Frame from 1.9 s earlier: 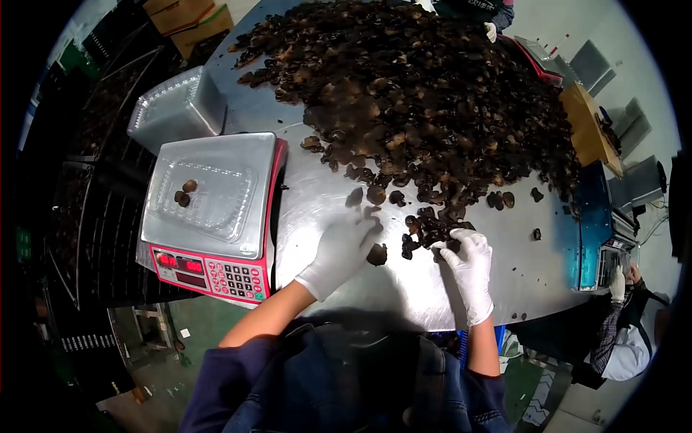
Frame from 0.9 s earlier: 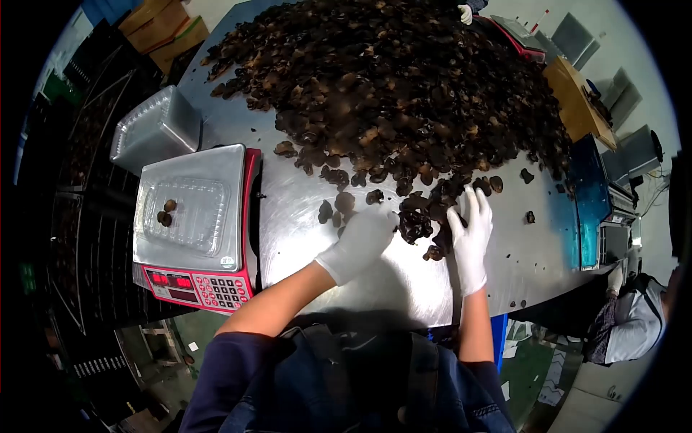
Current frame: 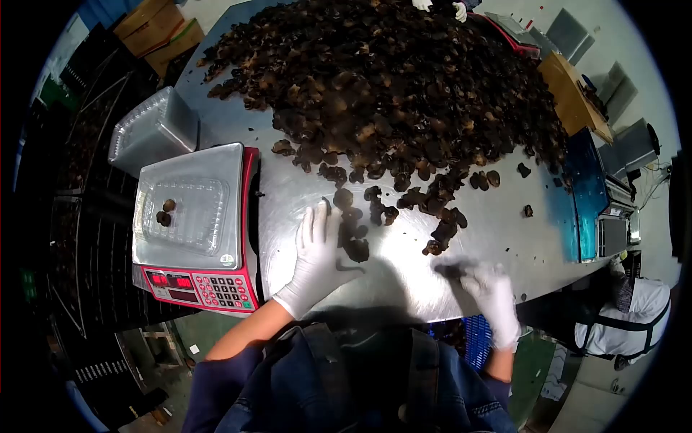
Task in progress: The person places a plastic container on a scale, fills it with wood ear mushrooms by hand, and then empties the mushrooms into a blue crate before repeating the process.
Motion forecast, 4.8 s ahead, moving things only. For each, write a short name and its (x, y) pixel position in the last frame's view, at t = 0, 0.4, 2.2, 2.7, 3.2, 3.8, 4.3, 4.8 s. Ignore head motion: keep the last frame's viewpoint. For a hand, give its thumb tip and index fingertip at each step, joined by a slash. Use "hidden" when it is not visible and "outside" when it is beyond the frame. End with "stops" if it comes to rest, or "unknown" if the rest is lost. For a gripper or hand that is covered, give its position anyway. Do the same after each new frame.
large handful of wood ear mushrooms: (405, 216) (410, 213) hidden hidden hidden (177, 193) (178, 207) (188, 216)
left hand: (360, 273)/(334, 209) (377, 243)/(358, 181) unknown
right hand: (463, 283)/(466, 271) (428, 242)/(467, 201) unknown

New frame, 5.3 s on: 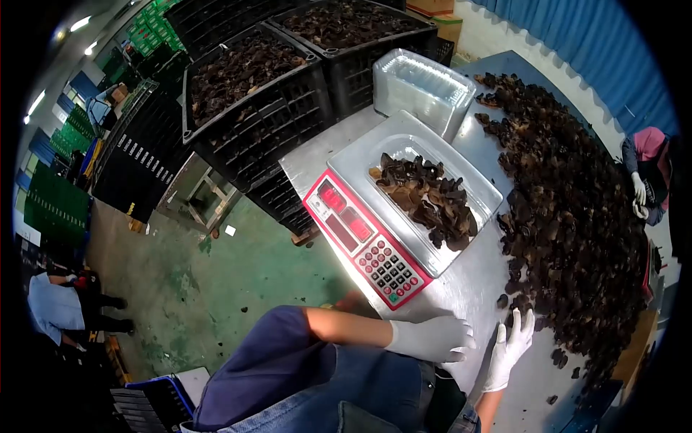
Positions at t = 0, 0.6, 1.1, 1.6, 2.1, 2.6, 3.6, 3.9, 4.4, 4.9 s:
small handful of wood ear mushrooms: hidden hidden (513, 307) (506, 315) (505, 320) (505, 320) (505, 320) (505, 320) (500, 324) (505, 246)
left hand: (457, 357)/(469, 346) (465, 345)/(477, 334) (500, 296)/(514, 279) (497, 297)/(501, 290) (492, 297)/(498, 286) (504, 287)/(511, 279) (475, 311)/(506, 267) (492, 297)/(517, 260) (488, 332)/(506, 309) (489, 251)/(502, 229)
right hand: (504, 328)/(518, 313) (507, 360)/(518, 353) (492, 331)/(502, 321) (515, 331)/(523, 325) (527, 345)/(531, 342) (529, 313)/(541, 304) (521, 321)/(522, 325) (495, 413)/(507, 408) (488, 332)/(505, 317) (496, 255)/(507, 237)

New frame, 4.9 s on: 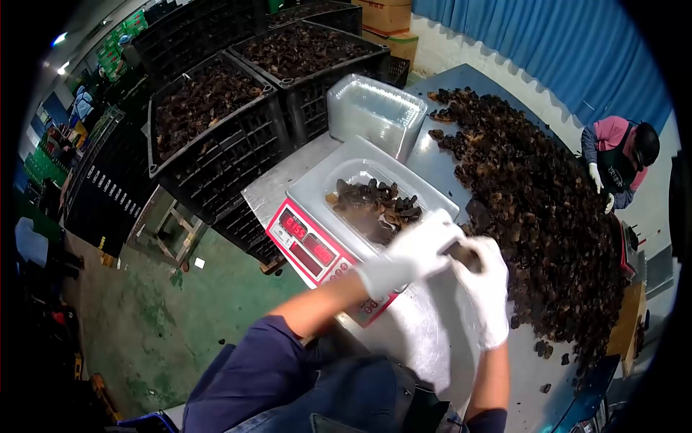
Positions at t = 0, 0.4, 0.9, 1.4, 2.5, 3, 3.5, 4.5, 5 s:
clear plastic tray: (375, 208) (375, 208) (385, 211) (393, 220) outside stops
large handful of wood ear mushrooms: (374, 208) (374, 208) (383, 212) (393, 219) (530, 432) stops
small handful of wood ear mushrooms: (463, 254) (375, 189) hidden hidden hidden hidden hidden hidden hidden
left hand: (448, 261)/(459, 239) (367, 198)/(377, 168) (346, 151)/(356, 145) (361, 172)/(363, 170) (520, 406)/(539, 384) outside (476, 301)/(482, 291) (500, 323)/(517, 299) (499, 321)/(517, 299)
right hand: (456, 264)/(465, 246) (383, 207)/(393, 182) (463, 233)/(463, 226) (454, 246)/(449, 236) outside outside (539, 411)/(542, 407) outside outside

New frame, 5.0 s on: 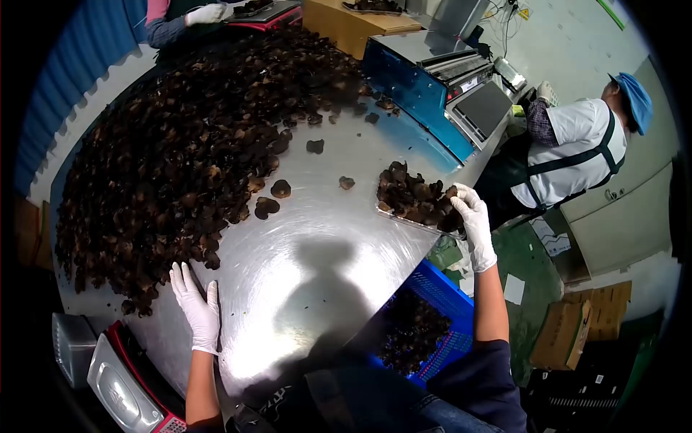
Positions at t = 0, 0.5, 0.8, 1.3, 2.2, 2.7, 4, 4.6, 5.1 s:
brown wood ear mushroom piece: (450, 194) (472, 199) (449, 198) (386, 276) (433, 300) hidden hidden hidden hidden
left hand: (210, 284)/(182, 263) (209, 282)/(183, 263) (211, 284)/(183, 264) (384, 278)/(377, 286) (368, 334)/(369, 314) (273, 213)/(270, 197) (244, 265)/(246, 252) unknown
right hand: (451, 199)/(451, 197) (475, 192)/(473, 191) (445, 197)/(448, 192) (383, 283)/(389, 274) (437, 294)/(428, 296) (318, 222)/(315, 206) (394, 201)/(392, 190) (172, 227)/(164, 196) (160, 290)/(135, 256)

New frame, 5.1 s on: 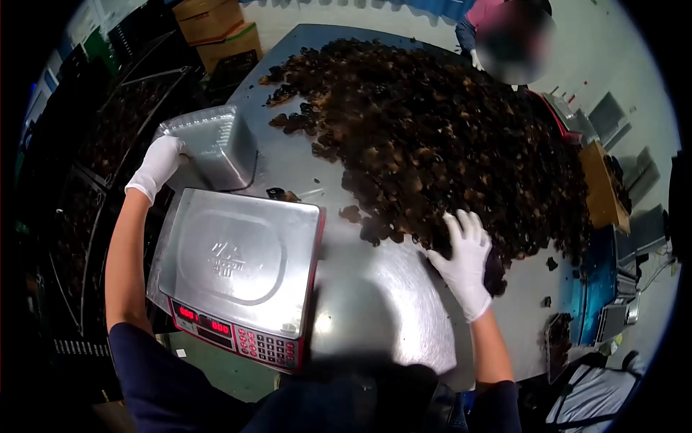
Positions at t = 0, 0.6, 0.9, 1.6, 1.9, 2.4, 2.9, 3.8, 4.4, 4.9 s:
clear plastic tray: (199, 134) (200, 150) (232, 256) (245, 258) stops
left hand: (180, 160)/(187, 155) (181, 199)/(188, 183) (221, 297)/(220, 278) (419, 321)/(426, 294) (455, 310)/(463, 284) (413, 305)/(412, 299) (423, 312)/(430, 300) (423, 324)/(427, 312) (438, 322)/(450, 306) (432, 288)/(443, 268)
right hand: (430, 253)/(448, 214) (409, 254)/(418, 240) (474, 297)/(481, 289) (493, 338)/(512, 325) (482, 315)/(506, 298) (448, 326)/(464, 307) (429, 344)/(452, 323) (495, 319)/(517, 304) (469, 332)/(499, 311) (453, 279)/(475, 255)

